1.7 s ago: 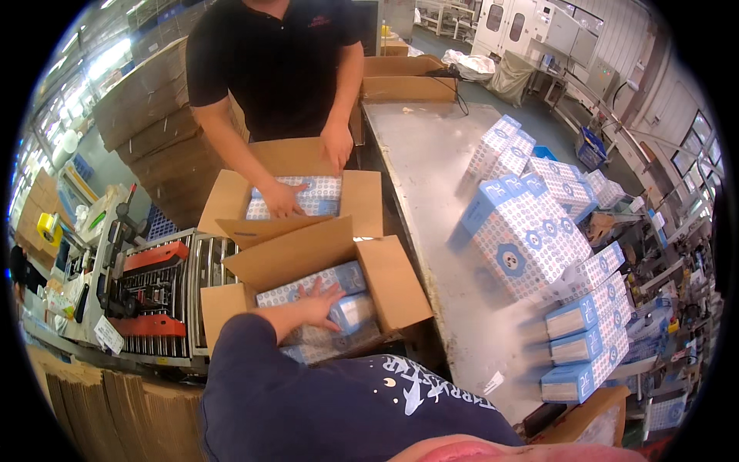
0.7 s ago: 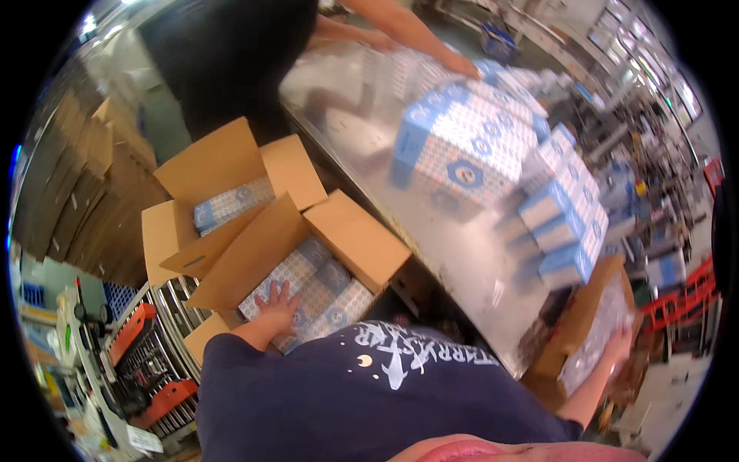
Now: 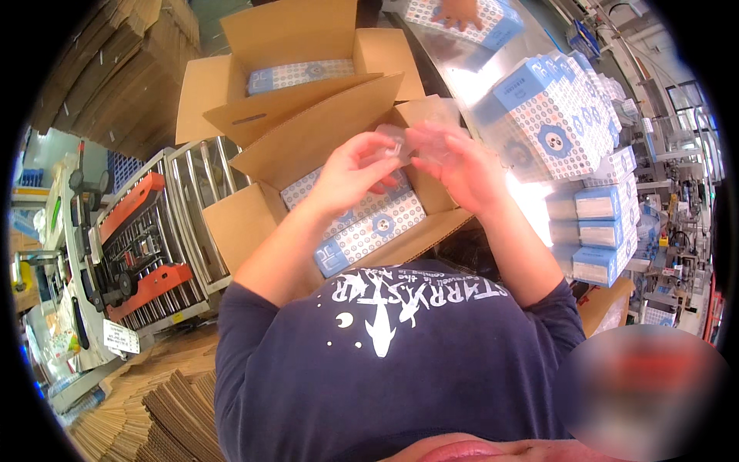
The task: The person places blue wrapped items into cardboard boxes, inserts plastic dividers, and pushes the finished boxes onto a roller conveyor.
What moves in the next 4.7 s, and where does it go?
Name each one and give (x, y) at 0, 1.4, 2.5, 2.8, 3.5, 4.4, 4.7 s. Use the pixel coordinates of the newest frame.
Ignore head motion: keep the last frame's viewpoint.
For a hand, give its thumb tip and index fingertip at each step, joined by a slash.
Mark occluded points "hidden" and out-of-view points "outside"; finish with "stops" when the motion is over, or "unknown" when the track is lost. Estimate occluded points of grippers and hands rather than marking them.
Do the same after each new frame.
brown cardboard box: (341, 199) (341, 199) (341, 199) (341, 199) (331, 210) (283, 179) (214, 189)
bunch of blue and white tissue packs: (548, 121) (526, 142) (341, 197) (334, 221) (327, 218) hidden hidden
left hand: (389, 168)/(390, 149) (531, 141)/(505, 117) (311, 182)/(297, 136) (306, 243)/(298, 204) (341, 329)/(339, 285) (220, 165)/(203, 150) (188, 180)/(170, 165)
right hand: (441, 143)/(419, 127) (566, 159)/(579, 134) (463, 147)/(453, 132) (426, 262)/(406, 241) (365, 211)/(341, 186) (328, 163)/(352, 133) (242, 160)/(262, 130)

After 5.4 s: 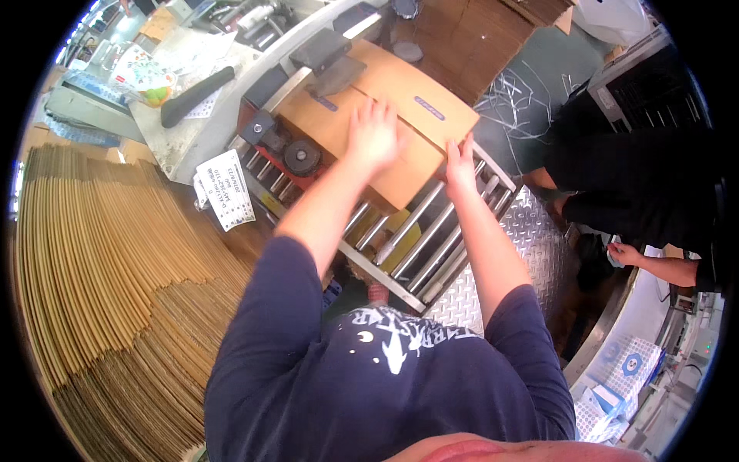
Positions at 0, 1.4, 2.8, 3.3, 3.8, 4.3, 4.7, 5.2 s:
brown cardboard box: hidden hidden (532, 366) (551, 372) (525, 359) (552, 403) (514, 338) (528, 373)
right hand: (453, 140)/(467, 135) (532, 379)/(537, 364) (531, 387)/(550, 366) (599, 368)/(611, 357) (558, 392)/(567, 382) (570, 403)/(595, 380) (536, 379)/(541, 373) (582, 441)/(586, 438)

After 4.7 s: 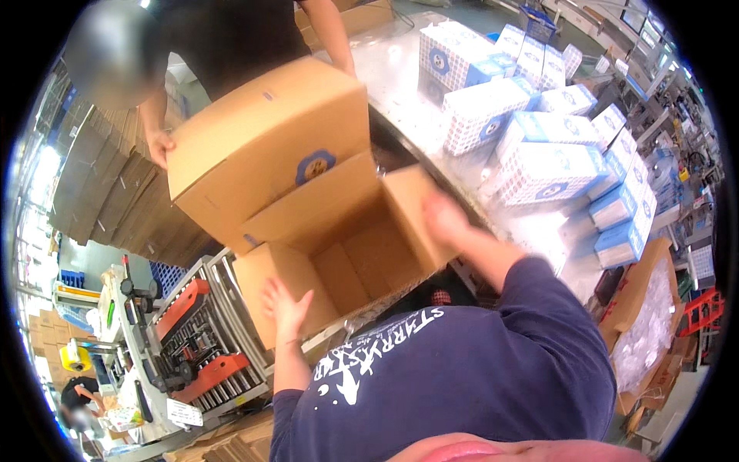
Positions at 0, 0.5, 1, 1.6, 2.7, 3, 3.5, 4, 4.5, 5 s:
brown cardboard box: (344, 254) (377, 244) stops
bunch of blue and white tissue packs: (531, 144) (539, 140) (535, 178) (511, 148) (377, 270) (405, 269) stops
clear plastic pieces: hidden hidden hidden hidden hidden hidden (640, 347) (509, 210) (429, 205) hidden
left hand: (308, 297)/(271, 278) (351, 280)/(341, 252) (484, 166)/(468, 137) (459, 219)/(461, 189) (363, 298)/(354, 249) (390, 290)/(378, 262) (387, 263)/(381, 256) (502, 209)/(491, 174) (403, 203)/(397, 184) (493, 147)/(498, 117)
right hand: (428, 211)/(427, 202) (532, 123)/(534, 114) (593, 208)/(588, 203) (550, 227)/(545, 200) (655, 298)/(659, 300) (611, 336)/(621, 338) (644, 337)/(643, 335) (517, 200)/(508, 202) (465, 168)/(452, 181) (607, 198)/(609, 206)

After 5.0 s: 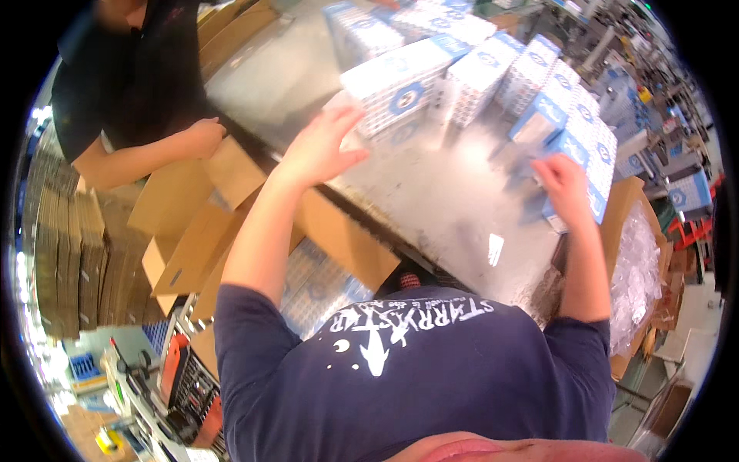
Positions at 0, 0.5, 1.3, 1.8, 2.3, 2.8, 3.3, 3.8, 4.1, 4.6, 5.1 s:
brown cardboard box: (309, 271) (309, 271) (309, 271) (309, 271) (309, 271) (309, 271) (309, 271) (291, 318) (283, 318) (287, 291) (230, 316)
bunch of blue and white tissue packs: (468, 79) (475, 75) (443, 187) (282, 235) (248, 368) (268, 364) (277, 371) (234, 402) (234, 402) hidden hidden
left hand: (355, 154)/(354, 113) (408, 118)/(400, 78) (391, 208)/(372, 167) (161, 254)/(144, 183) (230, 315)/(228, 300) (248, 310)/(238, 304) (259, 341)/(251, 331) (312, 393)/(302, 366) (291, 351)/(252, 337) (236, 327)/(230, 319) (181, 342)/(175, 336)
right hand: (536, 169)/(543, 177) (578, 117)/(584, 109) (524, 185)/(524, 176) (388, 226)/(376, 182) (275, 297)/(252, 264) (264, 301)/(257, 284) (290, 288)/(275, 281) (306, 305)/(279, 291) (243, 281)/(239, 273) (288, 259)/(290, 222) (227, 300)/(228, 272)

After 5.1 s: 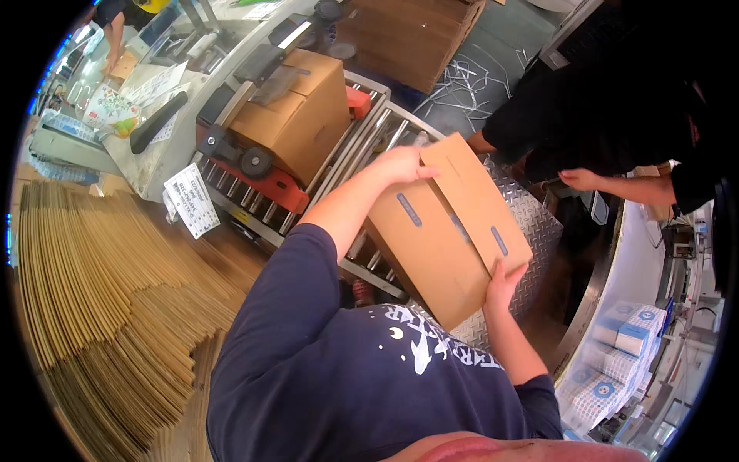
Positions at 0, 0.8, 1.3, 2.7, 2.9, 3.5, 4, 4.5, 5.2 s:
brown cardboard box: (450, 229) (352, 140) (300, 121) hidden hidden hidden hidden hidden hidden
brown cardboard box: hidden hidden hidden (510, 279) (511, 297) (499, 294) (497, 277) (502, 267) (466, 253)
left hand: (435, 175)/(428, 151) (347, 111)/(342, 100) (324, 150)/(311, 118) (542, 437)/(552, 424) (535, 330)/(552, 308) (542, 215)/(545, 160) (521, 326)/(558, 269) (497, 301)/(545, 253) (383, 235)/(388, 222)
right hand: (501, 263)/(526, 263) (413, 135)/(442, 127) (413, 279)/(416, 279) (559, 418)/(547, 395) (561, 414)/(572, 384) (559, 403)/(567, 377) (600, 339)/(600, 326) (623, 310)/(624, 298) (554, 351)/(551, 335)

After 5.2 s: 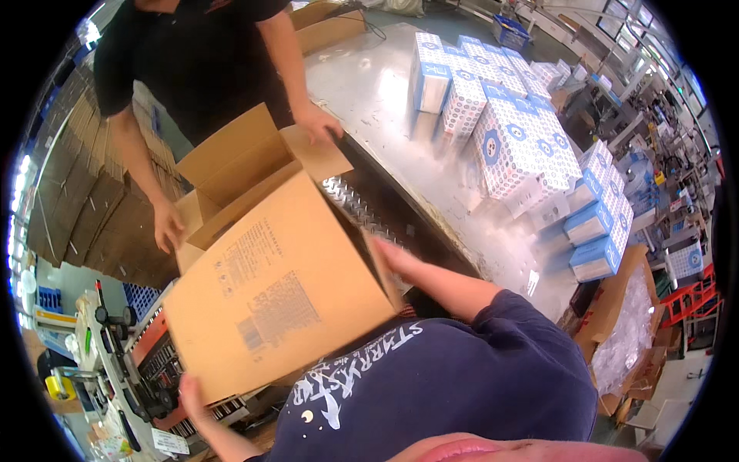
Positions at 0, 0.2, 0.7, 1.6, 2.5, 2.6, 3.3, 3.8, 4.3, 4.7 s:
brown cardboard box: (283, 289) (267, 300) (318, 292) (362, 269) stops
bunch of blue and white tissue packs: (522, 148) (522, 148) (522, 148) (521, 170) (458, 117) (396, 163) (370, 300) (374, 288) stops
clear plastic pieces: hidden hidden hidden hidden hidden hidden hidden hidden (629, 328) (508, 232)
left hand: (199, 373)/(199, 363) (215, 342)/(221, 322) (272, 346)/(253, 334) (468, 163)/(459, 165) (384, 211)/(387, 173) (255, 222)/(269, 174) (342, 311)/(338, 277) (330, 318)/(316, 270) (334, 309)/(311, 270) (378, 243)/(376, 231)
right hand: (380, 235)/(369, 231) (326, 225)/(314, 214) (375, 282)/(378, 243) (552, 190)/(551, 183) (510, 216)/(505, 192) (471, 274)/(454, 251) (622, 272)/(628, 268) (597, 321)/(599, 320) (625, 324)/(625, 327) (519, 240)/(515, 239)

